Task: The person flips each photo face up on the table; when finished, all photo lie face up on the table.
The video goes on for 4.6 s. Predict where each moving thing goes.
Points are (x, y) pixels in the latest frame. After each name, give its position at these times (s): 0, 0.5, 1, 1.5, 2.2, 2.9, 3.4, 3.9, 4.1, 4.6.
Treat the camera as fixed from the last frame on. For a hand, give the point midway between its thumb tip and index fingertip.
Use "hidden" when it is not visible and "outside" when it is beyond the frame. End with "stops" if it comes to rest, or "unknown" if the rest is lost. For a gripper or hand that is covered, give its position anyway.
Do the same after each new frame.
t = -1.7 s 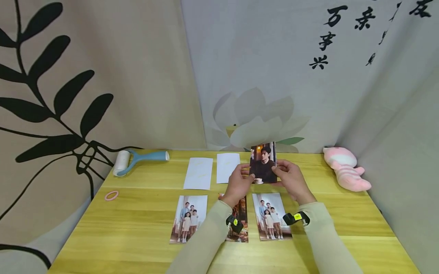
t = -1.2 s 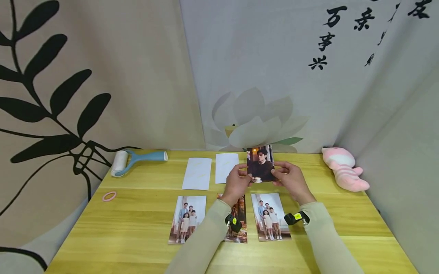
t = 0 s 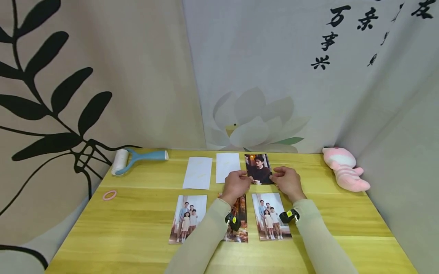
left hand: (245, 174) (241, 174) (227, 172) (218, 170) (218, 171) (213, 170) (216, 171) (216, 169) (219, 167) (229, 170)
right hand: (268, 173) (266, 172) (251, 168) (233, 170) (227, 175) (227, 177) (227, 178) (222, 175) (222, 169) (227, 164)

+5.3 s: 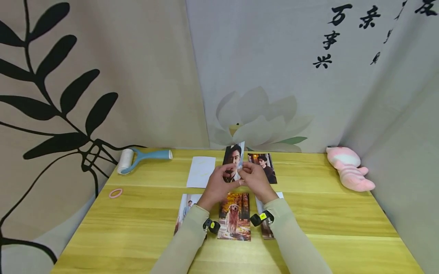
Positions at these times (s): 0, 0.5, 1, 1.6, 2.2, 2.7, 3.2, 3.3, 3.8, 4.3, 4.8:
left hand: (236, 172) (223, 172) (217, 171) (217, 171) (217, 174) (215, 174) (205, 172) (202, 172) (187, 171) stops
right hand: (235, 166) (240, 167) (238, 167) (239, 170) (238, 175) (238, 174) (224, 172) (221, 172) (206, 173) (200, 178) (201, 180)

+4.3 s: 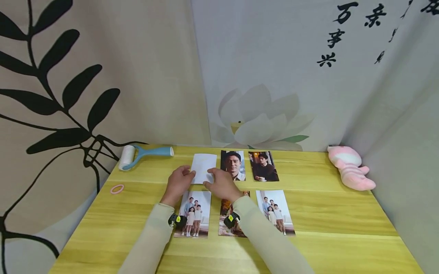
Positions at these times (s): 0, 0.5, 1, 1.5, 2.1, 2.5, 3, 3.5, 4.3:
photo of dog in autumn leaves: (203, 168) (204, 169) (203, 168) (202, 166) (201, 162) (205, 159) (209, 160) (206, 158) (205, 160)
left hand: (188, 169) (190, 170) (186, 172) (188, 172) (193, 168) (201, 166) (211, 168) (199, 168) (192, 165)
right hand: (202, 176) (202, 178) (202, 178) (203, 178) (203, 175) (204, 172) (209, 166) stops

